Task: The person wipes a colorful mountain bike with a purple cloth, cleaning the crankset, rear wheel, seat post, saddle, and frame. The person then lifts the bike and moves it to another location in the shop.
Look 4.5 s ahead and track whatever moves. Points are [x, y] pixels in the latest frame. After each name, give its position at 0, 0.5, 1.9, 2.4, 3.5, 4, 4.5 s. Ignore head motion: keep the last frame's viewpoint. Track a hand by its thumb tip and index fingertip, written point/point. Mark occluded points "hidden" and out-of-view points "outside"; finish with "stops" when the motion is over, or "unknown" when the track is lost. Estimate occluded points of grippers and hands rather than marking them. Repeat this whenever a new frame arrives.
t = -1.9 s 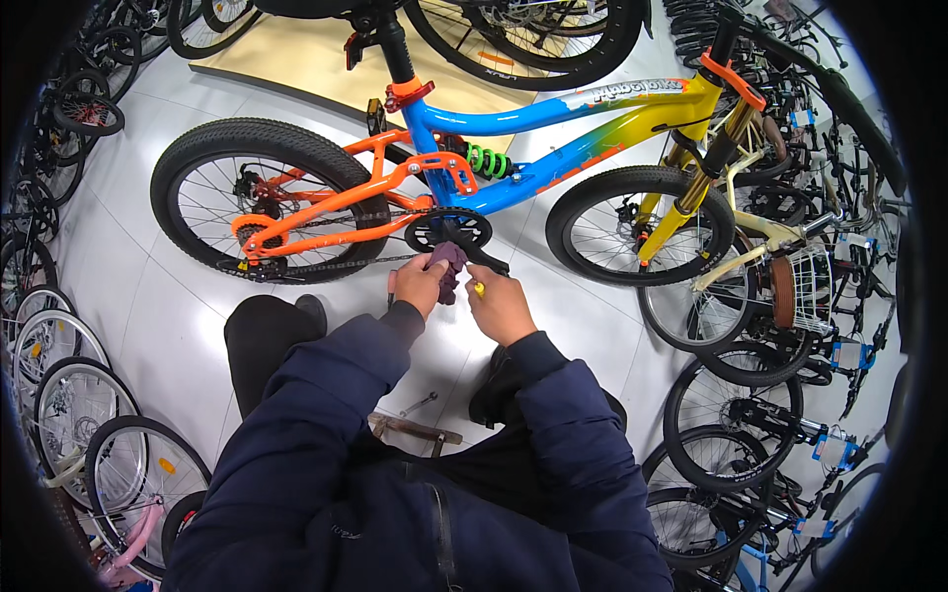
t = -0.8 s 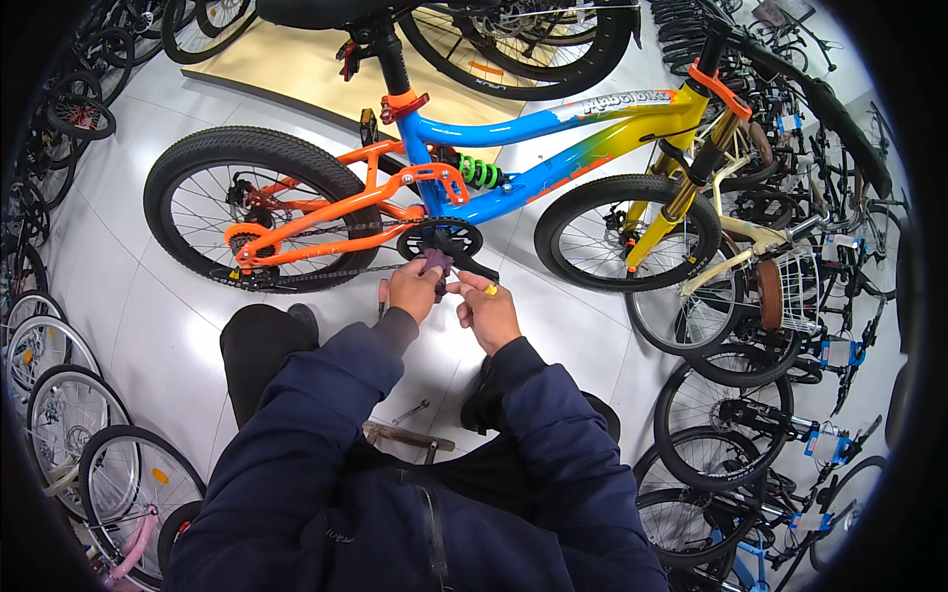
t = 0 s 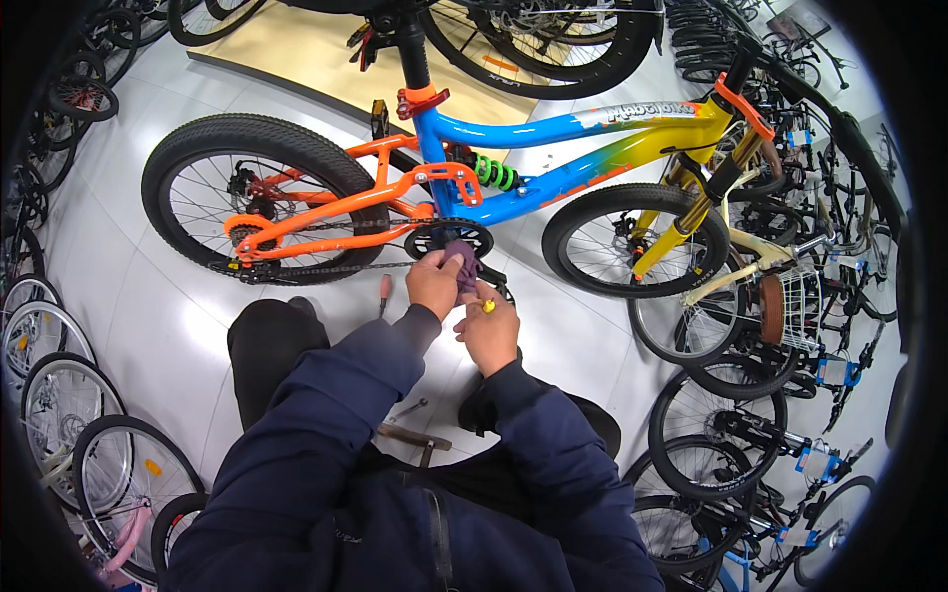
purple cloth: [461, 263] [442, 261] [455, 261] [453, 258] [444, 252] [456, 258] [464, 269]
left hand: [458, 256]/[457, 258] [425, 246]/[421, 255] [437, 253]/[435, 260] [433, 254]/[431, 264] [429, 249]/[429, 251] [449, 259]/[449, 254] [456, 269]/[458, 264]
right hand: [470, 299]/[473, 283] [458, 302]/[458, 283] [468, 302]/[470, 280] [465, 296]/[468, 276] [456, 284]/[455, 269] [464, 301]/[468, 282] [464, 307]/[474, 286]

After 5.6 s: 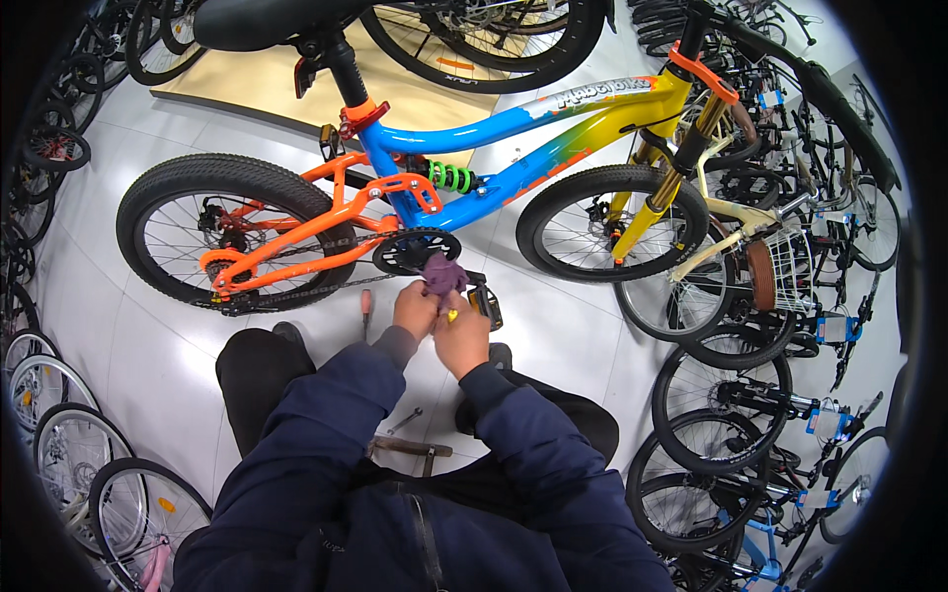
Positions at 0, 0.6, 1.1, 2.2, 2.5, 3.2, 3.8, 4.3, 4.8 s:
purple cloth: [443, 275] [401, 283] [425, 292] [484, 276] [500, 284] [448, 297] [432, 275] [424, 218] [396, 331]
yellow-handled screwdriver: [450, 312] [446, 351] [458, 346] [547, 306] [546, 305] [546, 300] [561, 280] [533, 278] [503, 266]
black bike pedal and crank: [484, 306] [484, 306] [484, 306] [492, 308] [491, 306] [485, 306] [379, 257] [384, 257] [392, 257]
left hand: [435, 295]/[434, 289] [403, 274]/[405, 272] [454, 293]/[444, 304] [476, 278]/[481, 275] [495, 277]/[503, 284] [444, 289]/[451, 276] [417, 270]/[420, 257] [374, 233]/[375, 205] [360, 297]/[373, 278]
right hand: [443, 309]/[450, 293] [444, 362]/[437, 344] [454, 354]/[452, 339] [539, 309]/[541, 291] [540, 307]/[541, 290] [537, 301]/[538, 285] [552, 279]/[551, 259] [520, 271]/[522, 249] [490, 268]/[489, 249]

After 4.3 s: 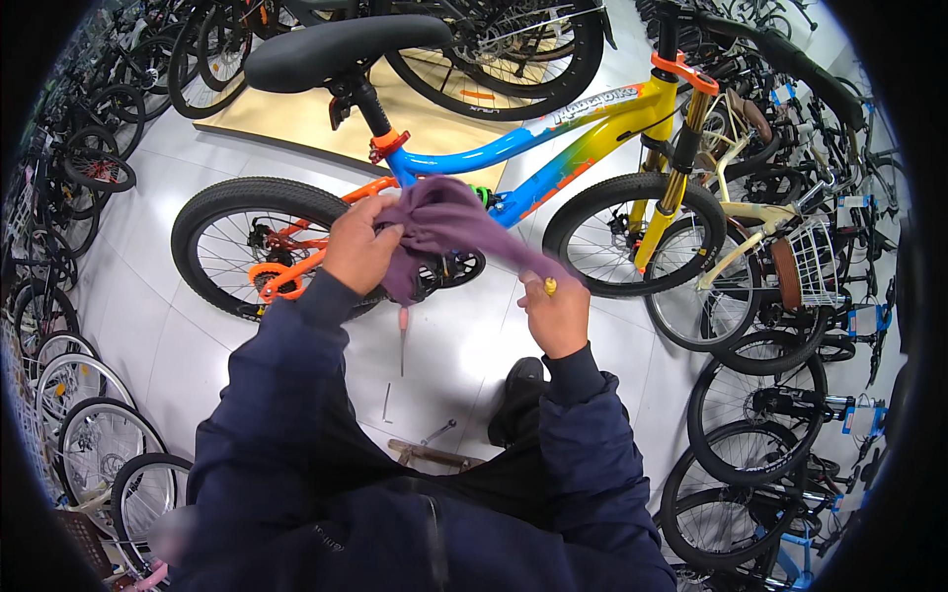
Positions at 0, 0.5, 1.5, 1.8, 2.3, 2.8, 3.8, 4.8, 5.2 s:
purple cloth: [444, 229] [421, 328] [403, 279] [394, 300] [395, 296] [412, 319] [406, 300] [408, 238] [419, 277]
yellow-handled screwdriver: [547, 281] [518, 270] [506, 279] [504, 283] [499, 286] stops
left hand: [402, 243]/[402, 220] [389, 298]/[402, 282] [408, 274]/[420, 257] [407, 276]/[415, 257] [399, 275]/[405, 251] [406, 281]/[418, 267] [402, 266]/[415, 256] [390, 241]/[396, 219] [411, 283]/[423, 262]
right hand: [533, 274]/[536, 256] [506, 272]/[506, 257] [491, 277]/[494, 262] [490, 282]/[494, 266] [486, 286]/[491, 271] stops

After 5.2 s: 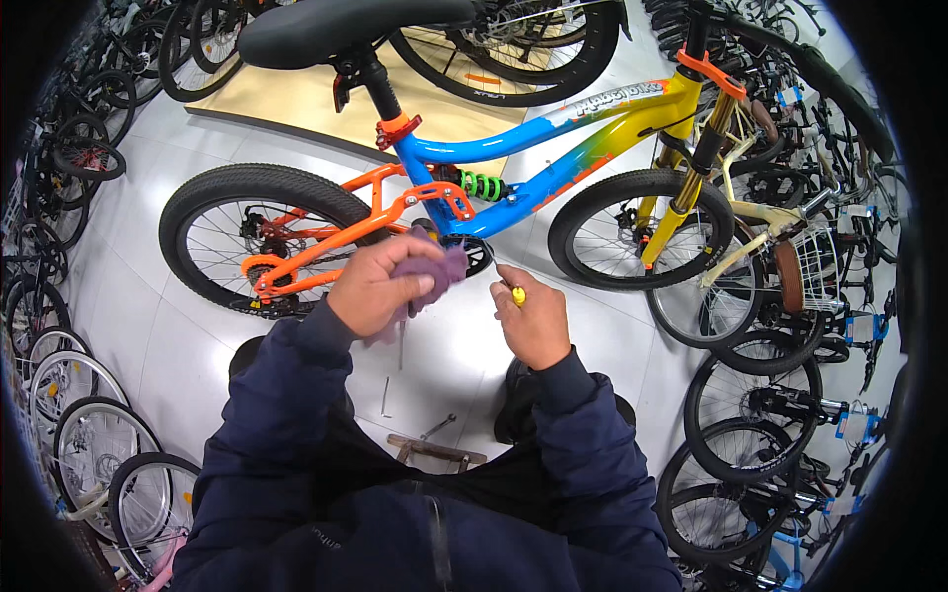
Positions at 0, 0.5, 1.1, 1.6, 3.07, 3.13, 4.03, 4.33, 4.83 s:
purple cloth: [430, 275] [392, 313] [415, 301] [379, 307] [301, 265] [303, 263] [278, 244] [270, 212] [282, 207]
yellow-handled screwdriver: [510, 287] [513, 290] [508, 288] [510, 290] [478, 287] [478, 286] [509, 272] [471, 269] hidden
black bike pedal and crank: [429, 270] [429, 270] [424, 253] [373, 280] [435, 338] [435, 338] [435, 338] [435, 338] [463, 329]
left hand: [421, 282]/[434, 259] [402, 285]/[406, 275] [435, 299]/[424, 280] [376, 316]/[366, 300] [330, 273]/[324, 258] [330, 277]/[324, 264] [264, 226]/[257, 220] [259, 200]/[258, 199] [265, 196]/[266, 197]
right hand: [494, 288]/[499, 274] [496, 289]/[498, 272] [495, 289]/[495, 271] [497, 293]/[497, 276] [466, 292]/[465, 281] [464, 293]/[464, 282] [488, 273]/[485, 263] [453, 277]/[450, 272] [454, 329]/[474, 345]

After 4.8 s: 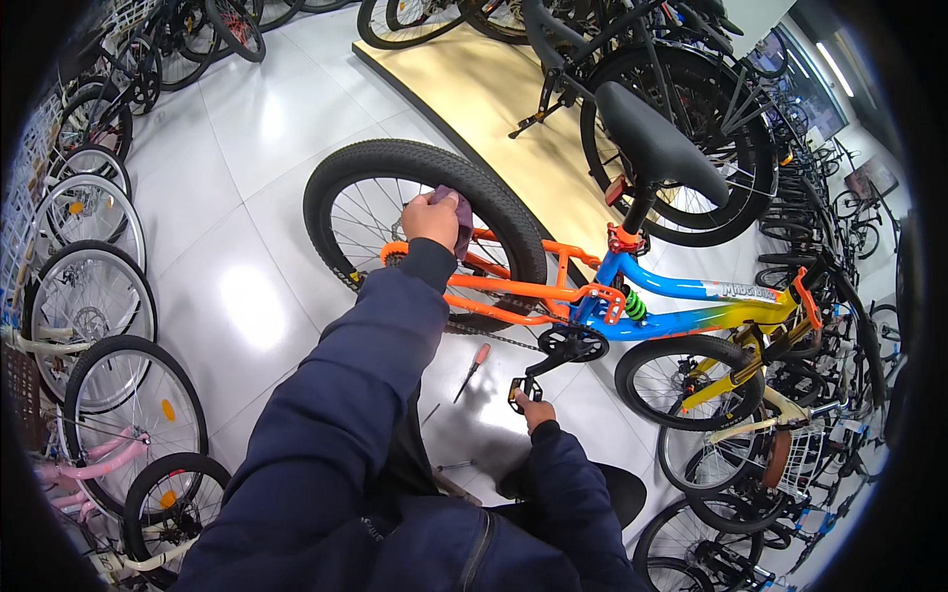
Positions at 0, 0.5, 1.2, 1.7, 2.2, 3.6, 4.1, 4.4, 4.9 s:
purple cloth: [456, 216] [488, 233] [475, 219] [469, 219] [461, 220] [453, 211] [415, 202] [388, 167] [498, 276]
yellow-handled screwdriver: hidden hidden [501, 422] [500, 394] [629, 400] hidden hidden hidden hidden
black bike pedal and crank: [524, 394] [516, 389] [507, 385] [514, 351] [637, 358] [583, 399] [581, 400] [581, 399] hidden
left hand: [448, 197]/[444, 196] [486, 206]/[486, 207] [466, 189]/[466, 188] [456, 185]/[458, 182] [444, 182]/[444, 179] [444, 180]/[440, 179] [385, 159]/[385, 158] [368, 139]/[371, 139] [495, 200]/[513, 219]
right hand: [517, 391]/[522, 410] [516, 384]/[514, 399] [508, 377]/[503, 391] [529, 347]/[503, 359] [656, 357]/[627, 371] [558, 412]/[587, 415] [556, 411]/[584, 417] [556, 410]/[587, 415] [554, 376]/[575, 358]

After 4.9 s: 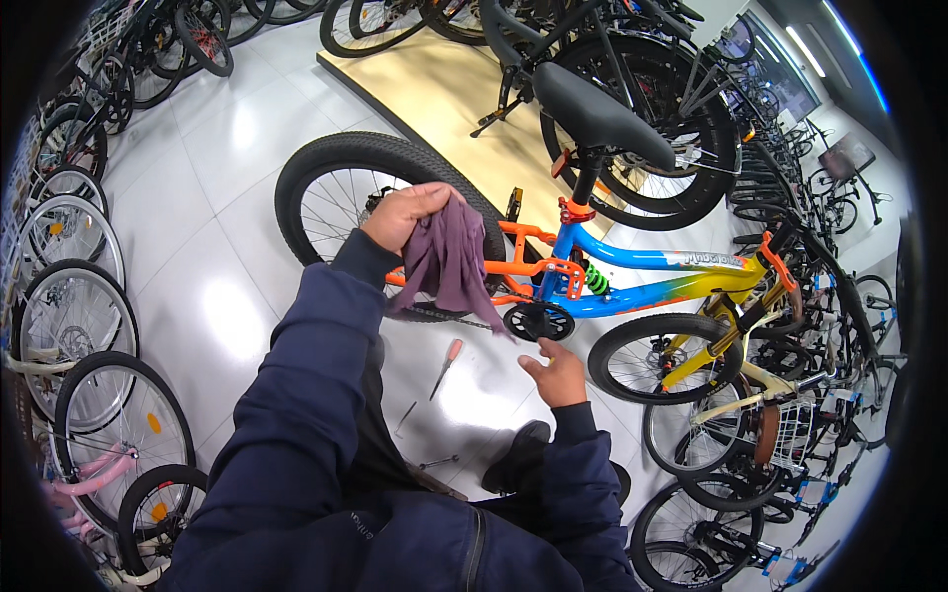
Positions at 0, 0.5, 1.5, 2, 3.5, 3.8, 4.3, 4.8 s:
purple cloth: [450, 259] [485, 309] [507, 401] [501, 376] [395, 185] [409, 184] [434, 183] [458, 183]
mountain bike rear wheel: [391, 226] [391, 226] [386, 232] [385, 234] [363, 243] [368, 242] [367, 246] [371, 231]
left hand: [442, 185]/[461, 203] [487, 259]/[485, 263] [391, 183]/[399, 181] [388, 185]/[403, 185] [426, 219]/[427, 229] [427, 217]/[433, 227] [426, 214]/[433, 225] [425, 190]/[429, 202]
right hand: [521, 360]/[542, 342] [489, 321]/[490, 303] [506, 412]/[513, 402] [500, 394]/[509, 384] [406, 186]/[411, 200] [456, 231]/[466, 237] [463, 235]/[471, 240] [466, 181]/[468, 193]

